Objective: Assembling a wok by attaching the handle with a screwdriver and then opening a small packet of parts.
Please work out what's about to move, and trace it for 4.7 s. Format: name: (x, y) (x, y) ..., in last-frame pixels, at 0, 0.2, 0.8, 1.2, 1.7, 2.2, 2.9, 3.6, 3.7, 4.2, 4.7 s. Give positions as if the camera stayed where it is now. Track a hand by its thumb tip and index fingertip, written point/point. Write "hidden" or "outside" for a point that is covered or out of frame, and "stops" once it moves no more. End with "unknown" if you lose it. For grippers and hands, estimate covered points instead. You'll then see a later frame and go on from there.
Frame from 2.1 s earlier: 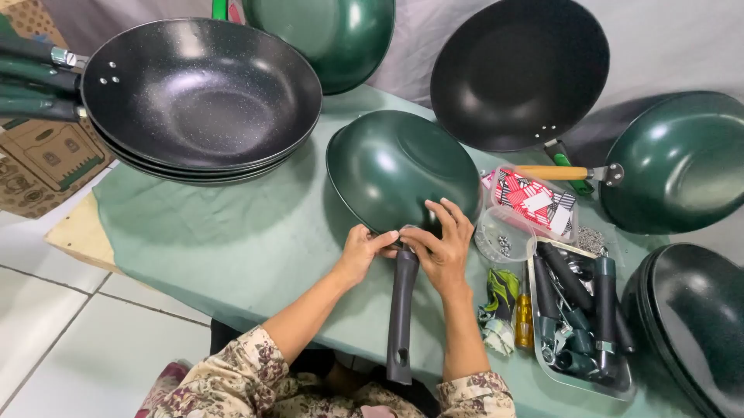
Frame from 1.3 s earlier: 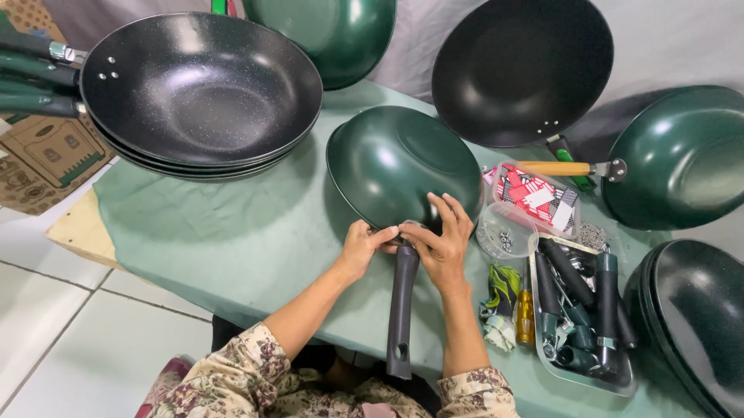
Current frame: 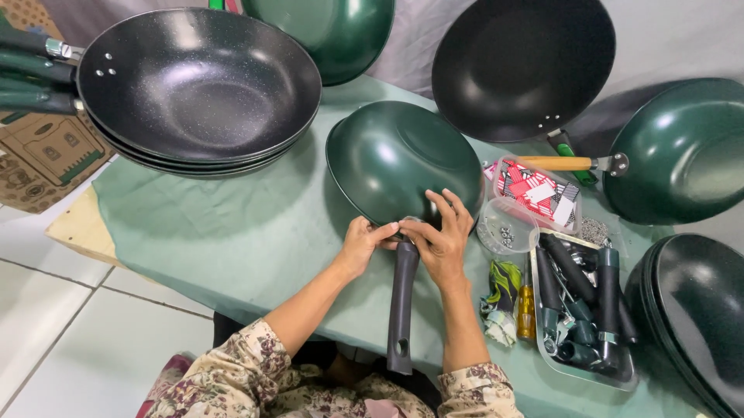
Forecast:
green wok with dark interior and green-grey handle: (402, 163) (403, 163) (402, 162) (402, 162) (403, 163) (405, 169) (423, 148) (434, 157) (439, 169) (427, 191) (410, 195)
left hand: (400, 226)/(399, 215) (402, 226)/(399, 214) (400, 227)/(399, 216) (401, 226)/(399, 214) (401, 225)/(398, 214) (399, 229)/(398, 221) (430, 232)/(431, 229) (409, 269)/(428, 258) (401, 270)/(418, 264) (346, 247)/(361, 247) (354, 261)/(371, 258)
right hand: (402, 227)/(403, 223) (402, 227)/(403, 223) (402, 226)/(404, 223) (402, 227)/(403, 224) (404, 225)/(405, 222) (387, 273)/(421, 241) (422, 258)/(448, 252) (499, 218)/(512, 190) (501, 216)/(520, 190) (472, 255)/(489, 235) (435, 271)/(453, 248)

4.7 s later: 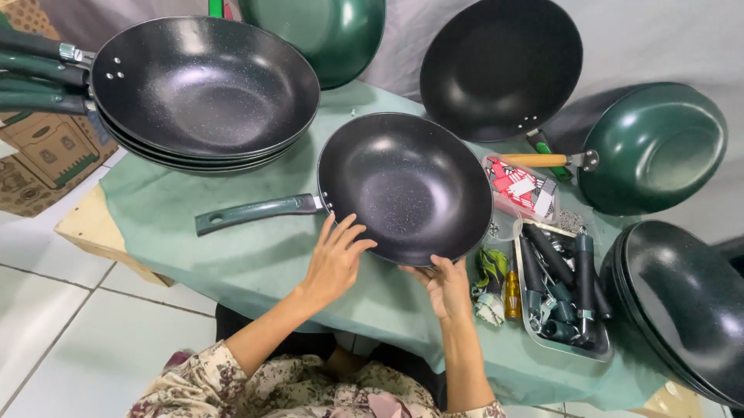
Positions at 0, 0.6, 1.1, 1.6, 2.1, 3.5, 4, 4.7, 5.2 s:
green wok with dark interior and green-grey handle: (405, 188) (401, 188) (401, 188) (401, 188) (401, 188) (403, 190) (415, 174) (435, 160) (453, 185)
yellow-handled screwdriver: (513, 287) (513, 287) (513, 287) (513, 287) (508, 291) (437, 227) (435, 243) (424, 201) (423, 203)
green, black and white patterned cloth: (489, 286) (489, 286) (489, 286) (500, 275) (498, 275) (479, 279) stops
left hand: (356, 249)/(372, 245) (396, 264)/(426, 268) (503, 300)/(518, 301) (497, 294)/(496, 293) (493, 291)/(497, 289) (353, 220)/(350, 217) (358, 231)/(347, 212) (355, 202)/(354, 189) (361, 213)/(361, 202)
right hand: (431, 254)/(446, 235) (469, 273)/(466, 258) (538, 325)/(524, 300) (535, 312)/(511, 290) (512, 321)/(504, 308) (477, 231)/(479, 220) (476, 240)/(476, 235) (469, 195)/(466, 192) (467, 198)/(465, 196)

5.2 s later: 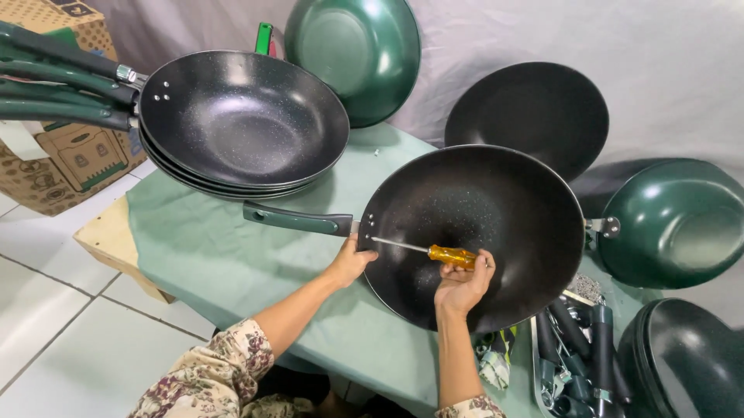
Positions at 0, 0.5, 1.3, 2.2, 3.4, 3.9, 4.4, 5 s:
green wok with dark interior and green-grey handle: (471, 238) (475, 239) (471, 232) (464, 228) stops
yellow-handled screwdriver: (438, 253) (435, 255) (428, 247) (422, 252) stops
right hand: (486, 256)/(484, 253) (485, 259)/(483, 254) (474, 260)/(490, 239) (470, 266)/(468, 250) (468, 269)/(472, 248) (470, 267)/(472, 249) (469, 261)/(470, 245) (469, 260)/(467, 247)

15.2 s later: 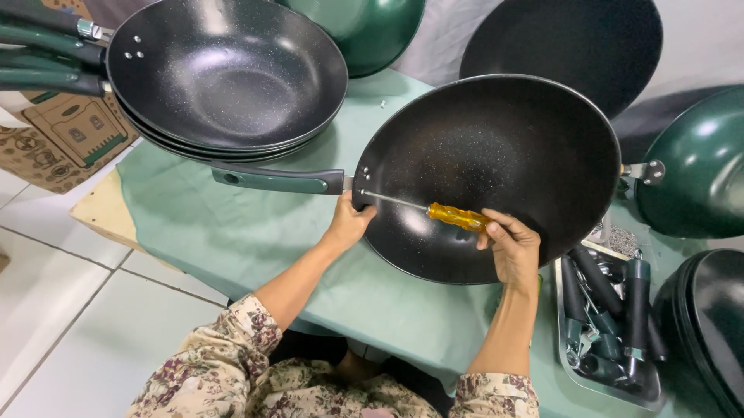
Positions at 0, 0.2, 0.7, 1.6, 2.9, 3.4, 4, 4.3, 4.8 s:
right hand: (490, 225)/(489, 210) (491, 222)/(484, 211) (486, 226)/(486, 209) (490, 221)/(484, 208) (505, 215)/(499, 204) (502, 218)/(498, 201) (499, 220)/(498, 205) (498, 220)/(501, 200) (491, 228)/(494, 208)

